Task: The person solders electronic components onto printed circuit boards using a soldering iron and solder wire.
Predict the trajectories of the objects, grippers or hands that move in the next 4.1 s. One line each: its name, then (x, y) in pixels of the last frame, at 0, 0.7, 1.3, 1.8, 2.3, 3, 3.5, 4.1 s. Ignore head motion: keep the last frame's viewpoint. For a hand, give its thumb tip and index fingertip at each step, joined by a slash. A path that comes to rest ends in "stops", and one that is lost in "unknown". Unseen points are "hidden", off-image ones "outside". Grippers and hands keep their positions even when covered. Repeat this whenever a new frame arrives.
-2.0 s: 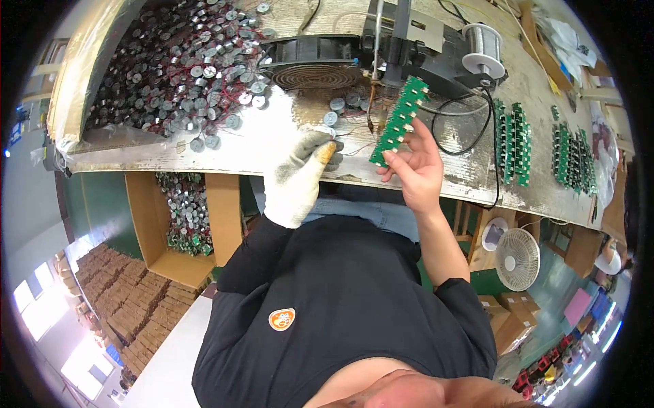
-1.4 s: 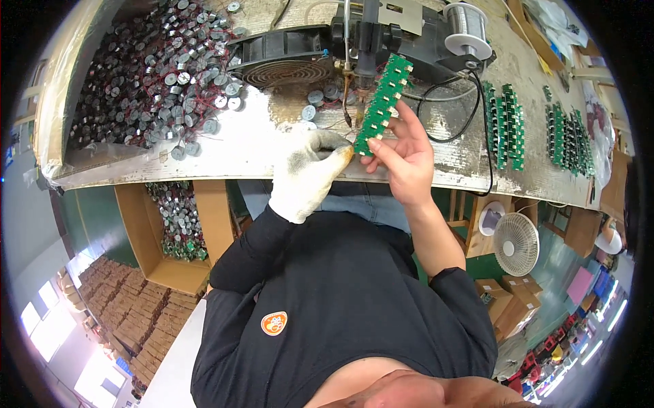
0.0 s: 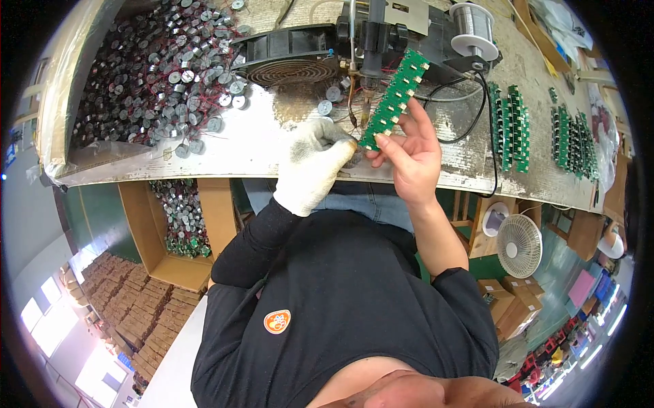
green circuit board strip: (394, 100) (394, 100) (393, 103) (422, 192) (455, 170) (444, 112) (447, 112) (457, 111)
left hand: (349, 145)/(346, 144) (345, 139)/(342, 135) (342, 142)/(339, 141) (394, 200)/(407, 181) (481, 193)/(479, 169) (471, 130)/(468, 119) (467, 130)/(470, 118) (465, 128)/(464, 109)
right hand: (382, 140)/(405, 96) (382, 140)/(405, 95) (381, 142)/(403, 98) (411, 229)/(432, 179) (502, 172)/(502, 169) (487, 121)/(479, 123) (487, 113)/(477, 107) (479, 116)/(472, 100)

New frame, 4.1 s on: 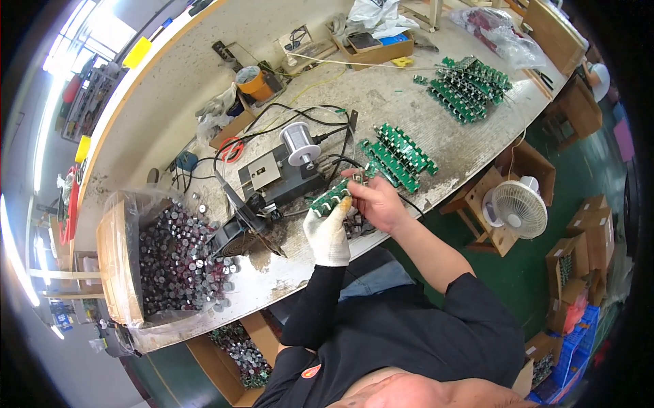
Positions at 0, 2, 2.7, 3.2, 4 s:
green circuit board strip: (335, 196) (341, 213) (243, 338) (223, 336) hidden
left hand: (345, 202)/(338, 190) (339, 216)/(342, 198) (251, 333)/(252, 330) (231, 337)/(231, 337) (219, 299)/(212, 298)
right hand: (353, 183)/(344, 176) (329, 248)/(343, 185) outside outside (347, 278)/(355, 289)

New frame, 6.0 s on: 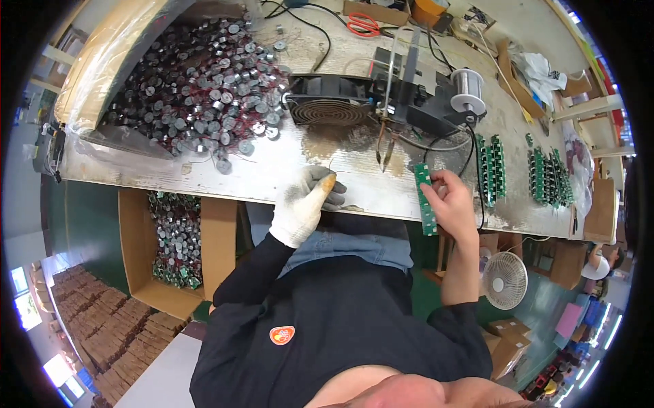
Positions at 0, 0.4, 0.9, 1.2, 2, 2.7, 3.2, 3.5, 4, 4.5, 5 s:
green circuit board strip: (426, 199) (392, 214) (379, 209) (381, 209) (380, 210) (380, 211) (384, 206) (390, 194) (392, 193) (388, 191) (383, 189)
round metal component with wires: (224, 166) (224, 166) (224, 166) (224, 166) (224, 166) (224, 166) (224, 166) (230, 165) (240, 164) hidden hidden
left hand: (331, 178)/(334, 178) (355, 180)/(356, 182) (362, 179)/(363, 183) (363, 178)/(363, 182) (361, 179)/(362, 183) (363, 183)/(363, 185) (353, 182)/(349, 177) (252, 164)/(238, 153) (249, 171)/(241, 171) (286, 158)/(278, 148) (350, 184)/(348, 179)
right hand: (429, 191)/(434, 188) (396, 204)/(400, 192) (385, 201)/(389, 187) (386, 201)/(391, 187) (384, 201)/(390, 189) (385, 202)/(391, 190) (390, 197)/(395, 182) (397, 186)/(402, 166) (397, 186)/(401, 165) (397, 185)/(401, 166) (384, 195)/(394, 167)

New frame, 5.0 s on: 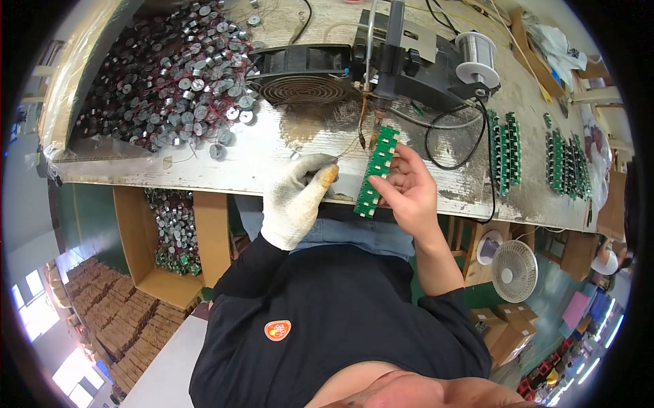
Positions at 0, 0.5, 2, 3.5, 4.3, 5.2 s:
green circuit board strip: (377, 171) (373, 178) (373, 186) (385, 175) (383, 174) (374, 175)
round metal component with wires: (218, 152) (218, 152) (218, 152) (218, 152) (249, 156) hidden
left hand: (332, 169)/(333, 162) (356, 173)/(354, 173) (359, 168)/(356, 172) (285, 157)/(270, 138) (240, 158)/(231, 152) (322, 165)/(326, 157)
right hand: (376, 181)/(388, 147) (375, 187)/(384, 152) (374, 197)/(383, 160) (389, 182)/(400, 149) (386, 180)/(396, 147) (377, 187)/(388, 149)

